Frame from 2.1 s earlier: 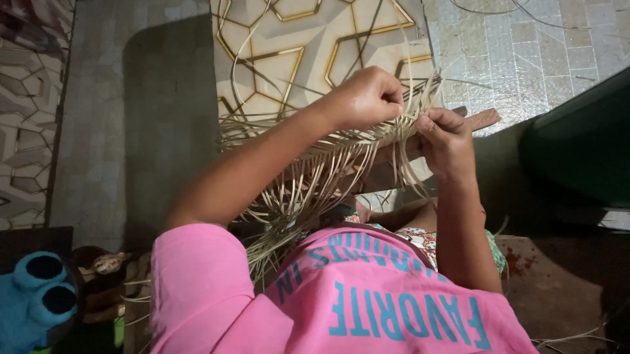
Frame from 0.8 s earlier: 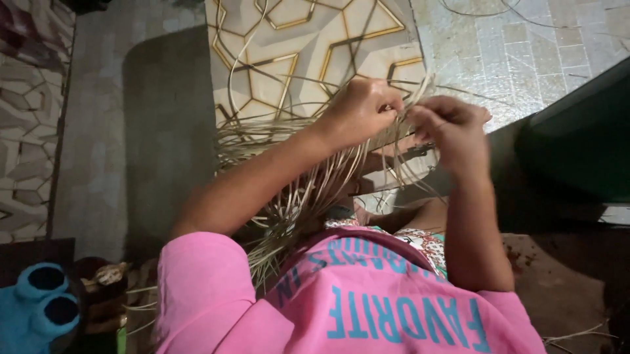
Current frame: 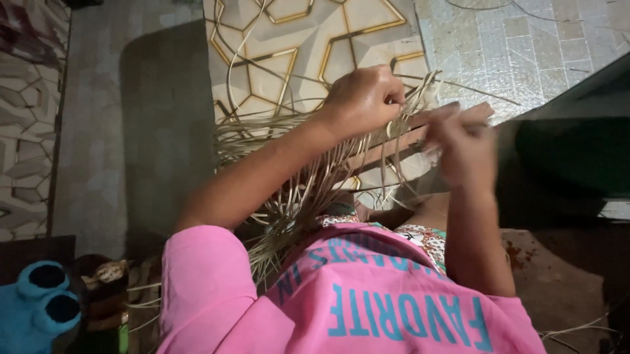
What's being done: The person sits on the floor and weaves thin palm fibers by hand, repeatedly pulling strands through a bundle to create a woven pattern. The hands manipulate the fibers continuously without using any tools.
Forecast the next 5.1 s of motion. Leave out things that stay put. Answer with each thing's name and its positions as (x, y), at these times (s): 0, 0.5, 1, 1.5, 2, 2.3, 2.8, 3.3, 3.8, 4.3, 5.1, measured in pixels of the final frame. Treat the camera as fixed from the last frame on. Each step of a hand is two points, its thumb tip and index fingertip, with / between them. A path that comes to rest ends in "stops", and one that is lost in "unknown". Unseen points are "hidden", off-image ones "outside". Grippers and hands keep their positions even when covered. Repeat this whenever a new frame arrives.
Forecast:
left hand: (394, 110)/(396, 112) (401, 115)/(400, 116) (399, 107)/(403, 106) (402, 106)/(404, 109) (403, 110)/(402, 118) (403, 111)/(401, 118) (408, 115)/(406, 117) (389, 112)/(396, 118) (408, 111)/(406, 109) (401, 114)/(410, 115) (410, 109)/(405, 108)
right hand: (429, 120)/(425, 129) (400, 128)/(402, 131) (433, 107)/(432, 112) (400, 133)/(405, 125) (404, 132)/(416, 131) (411, 132)/(410, 134) (411, 126)/(407, 128) (453, 102)/(453, 98) (418, 112)/(420, 115) (422, 122)/(431, 120) (408, 129)/(413, 123)

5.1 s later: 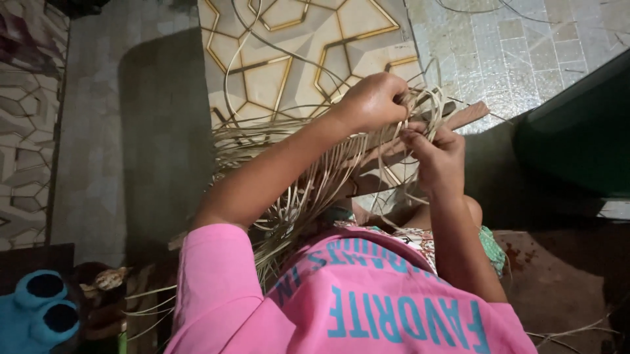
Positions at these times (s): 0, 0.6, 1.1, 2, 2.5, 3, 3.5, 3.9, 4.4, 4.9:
woven palm fiber bundle: (333, 152) (332, 163) (331, 159) (334, 157) (338, 143) (328, 145) (329, 159) (322, 144) (323, 145) (333, 159)
left hand: (403, 112)/(397, 111) (398, 111)/(395, 112) (396, 108)/(401, 115) (393, 99)/(401, 112) (457, 18)/(452, 28) outside/(369, 8) (355, 97)/(374, 94) (371, 101)/(378, 100) (367, 98)/(362, 98) (417, 99)/(404, 96)
right hand: (400, 132)/(405, 126) (423, 102)/(425, 106) (405, 132)/(410, 132) (476, 129)/(523, 97) (429, 180)/(404, 162) (442, 146)/(442, 138) (393, 107)/(401, 118) (393, 106)/(396, 114) (393, 105)/(397, 115) (401, 113)/(399, 110)

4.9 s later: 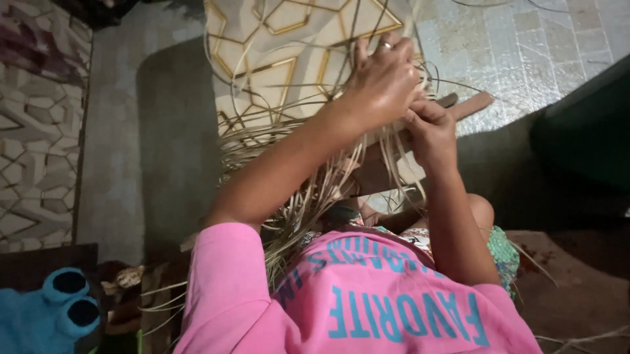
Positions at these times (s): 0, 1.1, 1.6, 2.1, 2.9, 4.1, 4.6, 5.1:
woven palm fiber bundle: (337, 159) (339, 150) (333, 142) (324, 149) (333, 142) (333, 145) (335, 137) (327, 142)
left hand: (420, 97)/(407, 95) (412, 84)/(401, 97) (395, 55)/(392, 62) (351, 14)/(360, 11) (408, 106)/(382, 98) (409, 106)/(389, 100) (414, 59)/(413, 56) (393, 13)/(392, 22)
right hand: (405, 112)/(402, 109) (411, 110)/(415, 120) (410, 108)/(410, 116) (406, 107)/(411, 107) (408, 105)/(408, 101) (454, 60)/(468, 72) (527, 65)/(531, 48) (397, 89)/(400, 88)

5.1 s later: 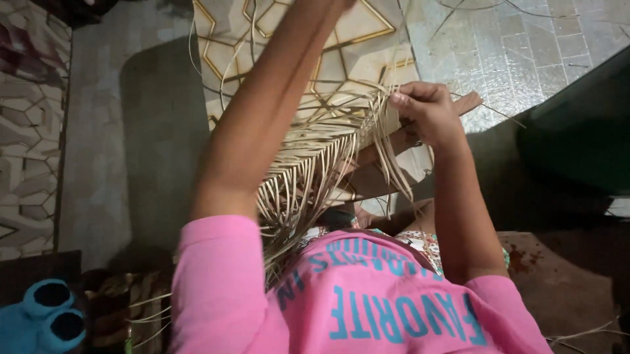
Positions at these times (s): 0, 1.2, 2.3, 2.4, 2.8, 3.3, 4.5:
woven palm fiber bundle: (320, 150) (312, 155) (318, 157) (318, 158) (320, 160) (323, 168) (319, 182)
left hand: (384, 21)/(383, 31) (370, 97)/(371, 101) (361, 98)/(378, 112) (379, 113)/(375, 122) (391, 122)/(382, 122) (388, 110)/(389, 115) (387, 111)/(389, 118)
right hand: (389, 97)/(392, 96) (394, 102)/(394, 105) (410, 90)/(418, 88) (410, 89)/(418, 87) (373, 148)/(379, 142) (391, 130)/(386, 133) (418, 109)/(426, 122)

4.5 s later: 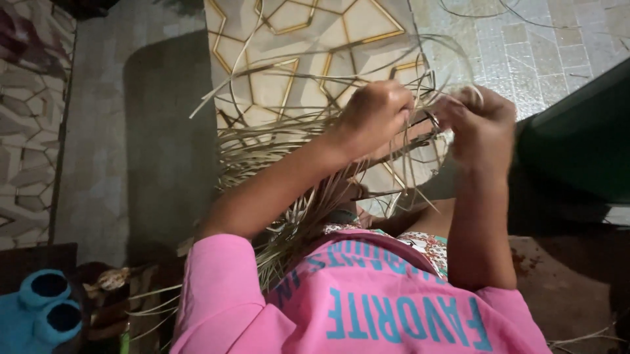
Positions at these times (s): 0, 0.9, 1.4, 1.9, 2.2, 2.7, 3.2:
woven palm fiber bundle: (333, 175) (337, 164) (338, 168) (341, 161) (339, 159) (340, 157) (344, 155)
left hand: (403, 106)/(405, 113) (404, 110)/(405, 110) (410, 105)/(416, 109) (412, 112)/(408, 114) (396, 96)/(401, 112) (405, 100)/(406, 111) (412, 110)/(409, 109)
right hand: (436, 104)/(444, 117) (406, 134)/(412, 132) (430, 108)/(432, 104) (403, 147)/(410, 136) (455, 116)/(453, 120) (459, 130)/(457, 129) (413, 122)/(416, 120)

